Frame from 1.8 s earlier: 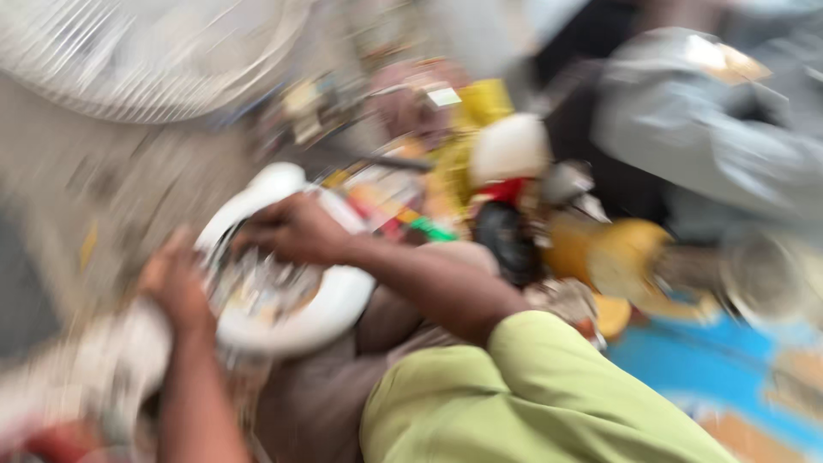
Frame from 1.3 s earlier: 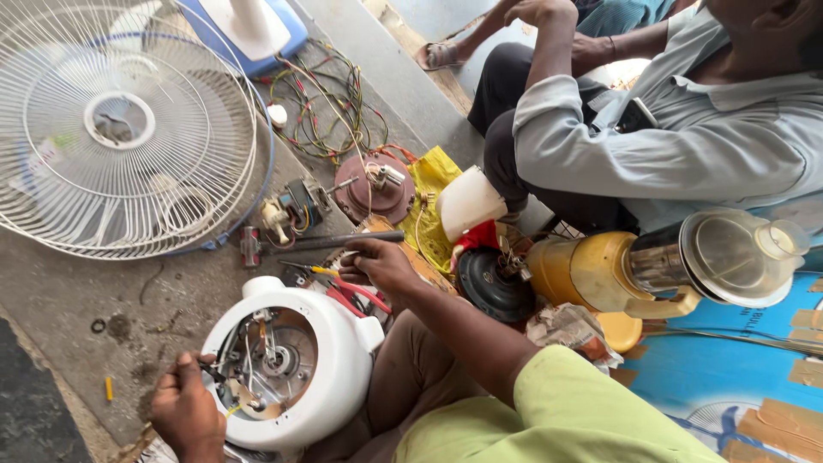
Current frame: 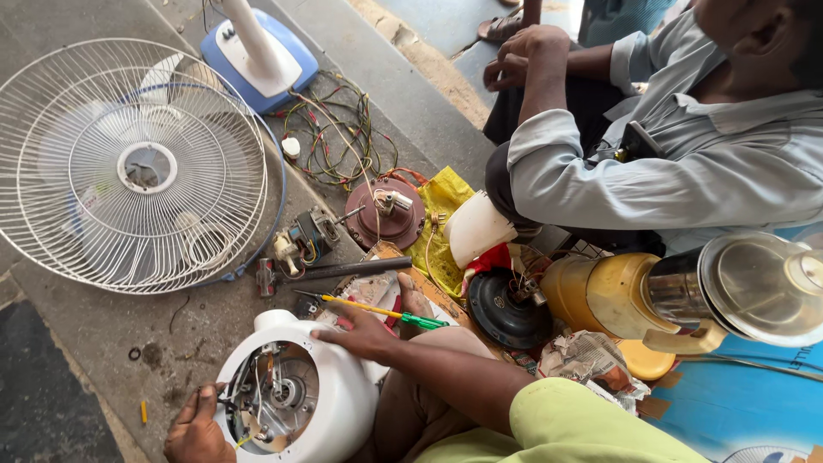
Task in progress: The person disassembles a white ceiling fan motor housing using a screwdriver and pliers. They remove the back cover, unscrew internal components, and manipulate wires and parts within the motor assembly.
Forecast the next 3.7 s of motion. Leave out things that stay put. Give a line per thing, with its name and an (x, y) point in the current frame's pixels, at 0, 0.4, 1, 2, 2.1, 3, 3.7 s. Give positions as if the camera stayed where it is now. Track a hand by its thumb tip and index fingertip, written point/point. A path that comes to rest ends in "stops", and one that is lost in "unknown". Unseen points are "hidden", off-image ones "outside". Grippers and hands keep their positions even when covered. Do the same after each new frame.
white round motor housing: (296, 392) (279, 381) (279, 387) (257, 391) (256, 392) (259, 384) (283, 371)
long yellow screwdriver with green handle: (379, 311) (379, 311) (379, 311) (379, 311) (372, 313) (317, 325) (307, 249)
left hand: (204, 384)/(210, 383) (202, 362)/(198, 364) (195, 373)/(204, 370) (188, 374)/(206, 383) (188, 375)/(205, 384) (190, 376)/(204, 377) (205, 374)/(216, 377)
right hand: (315, 336)/(328, 306) (327, 347)/(332, 320) (317, 319)/(321, 309) (248, 391)/(243, 394) (264, 363)/(256, 366) (378, 286)/(364, 273) (415, 231)/(407, 222)

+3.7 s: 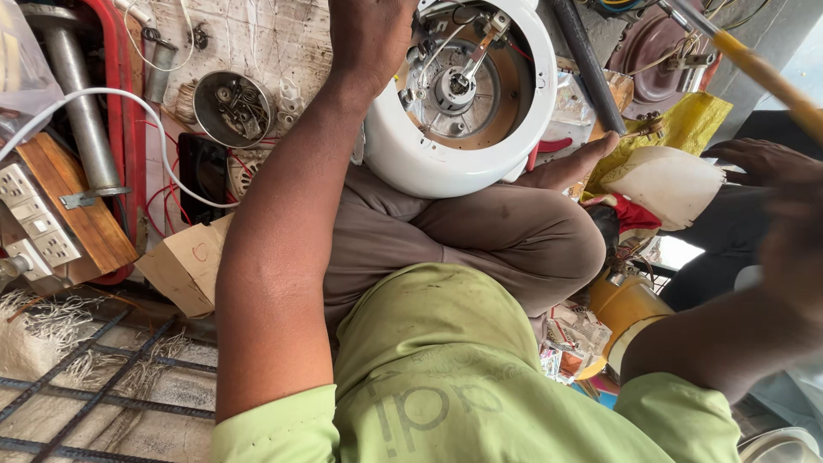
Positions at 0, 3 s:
long yellow screwdriver with green handle: (761, 72) (667, 31)
right hand: (772, 194)/(784, 176) (608, 19)/outside

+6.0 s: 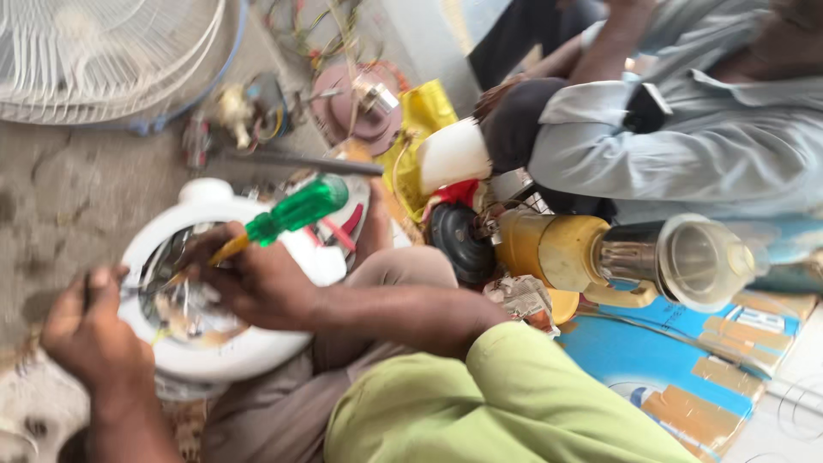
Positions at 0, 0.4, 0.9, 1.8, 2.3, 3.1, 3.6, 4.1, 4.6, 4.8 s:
white round motor housing: (225, 286) (223, 283) (227, 279) (249, 268) (247, 272) (248, 276) (247, 276) (240, 283) stops
long yellow screwdriver with green handle: (247, 239) (253, 244) (252, 236) (312, 237) (315, 177) (376, 350) stops
left hand: (113, 272)/(111, 266) (105, 256)/(110, 251) (109, 264)/(114, 256) (137, 245)/(140, 239) (135, 251)/(140, 239) (148, 259)/(174, 267) (144, 265)/(160, 257) (194, 266)/(173, 258) (193, 258)/(183, 258) (183, 256)/(181, 259)
right hand: (208, 276)/(210, 261) (206, 268)/(210, 257) (214, 271)/(216, 256) (261, 252)/(271, 236) (395, 178)/(402, 155) (398, 299)/(382, 294) (205, 247)/(200, 236) (206, 255)/(197, 245) (190, 245)/(191, 243) (178, 241)/(193, 243)

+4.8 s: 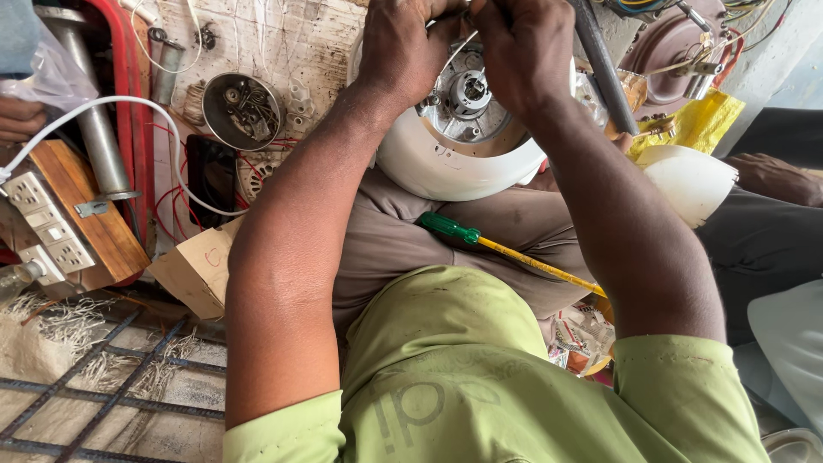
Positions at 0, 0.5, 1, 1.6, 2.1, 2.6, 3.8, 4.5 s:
white round motor housing: (463, 95) (466, 100) (471, 101) (476, 102) (444, 57) (427, 78) (435, 88) (435, 88)
large red-handled pliers: (553, 120) (553, 120) (553, 120) (553, 120) (553, 120) (553, 120) (554, 122) (507, 152)
right hand: (484, 0)/(486, 16) (503, 1)/(494, 35) (597, 81)/(597, 80) (520, 127)/(521, 112) (460, 116)/(501, 100) (494, 137)/(499, 133) (560, 138)/(543, 152) (513, 200)/(513, 204)

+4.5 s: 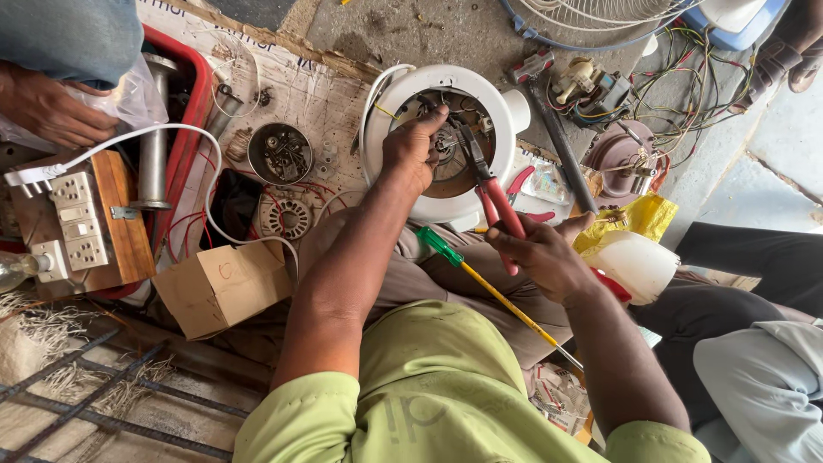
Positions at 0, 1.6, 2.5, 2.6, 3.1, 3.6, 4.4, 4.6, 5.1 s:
large red-handled pliers: (491, 193) (457, 206) (451, 227) (447, 223) (449, 225) (453, 218) (409, 214) (429, 225) (441, 235)
left hand: (442, 110)/(435, 118) (434, 124)/(443, 119) (402, 124)/(406, 114) (405, 123)/(405, 113) (431, 133)/(426, 131) (436, 132)/(429, 130) (389, 126)/(387, 121) (401, 130)/(403, 122) (418, 135)/(418, 136)
right hand: (494, 234)/(493, 242) (441, 268)/(439, 263) (460, 269)/(438, 259) (466, 269)/(431, 252) (463, 292)/(438, 261) (447, 285)/(437, 259) (408, 288)/(386, 267) (442, 296)/(410, 265) (441, 282)/(434, 274)

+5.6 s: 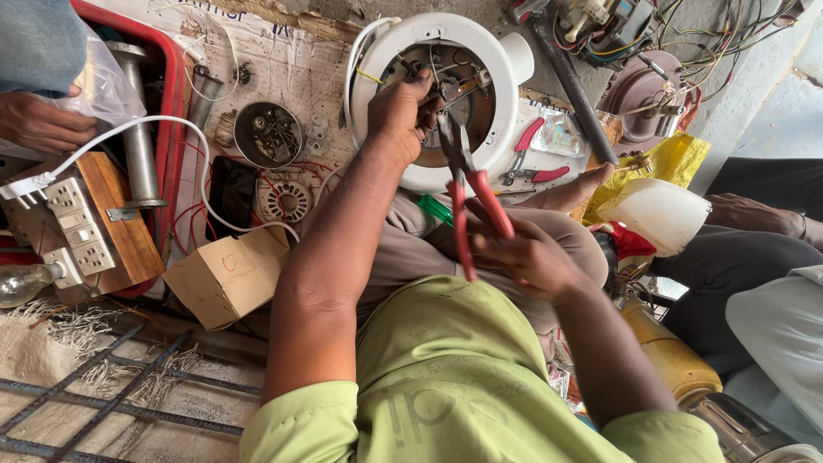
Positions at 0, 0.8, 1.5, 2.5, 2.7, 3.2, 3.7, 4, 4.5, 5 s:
large red-handled pliers: (468, 186) (546, 338) stops
small red-handled wire stripper: (527, 161) (527, 161) (522, 167) (519, 160) (521, 159) (592, 110) (622, 200) (620, 204) (613, 197) (589, 192)
left hand: (429, 73)/(430, 77) (435, 95)/(434, 80) (418, 61)/(415, 51) (425, 27)/(418, 30) (420, 25)/(418, 28) (459, 64)/(446, 72) (432, 69)/(431, 71) (438, 67)/(433, 64) (462, 120)/(445, 86) (426, 45)/(414, 42)
right hand: (485, 244)/(472, 221) (575, 397)/(580, 376) (536, 189)/(537, 179) (523, 184)/(524, 167) (526, 183)/(526, 168) (607, 123)/(602, 113) (629, 219)/(632, 202) (622, 222)/(627, 207) (598, 219)/(613, 193) (569, 209)/(579, 194)

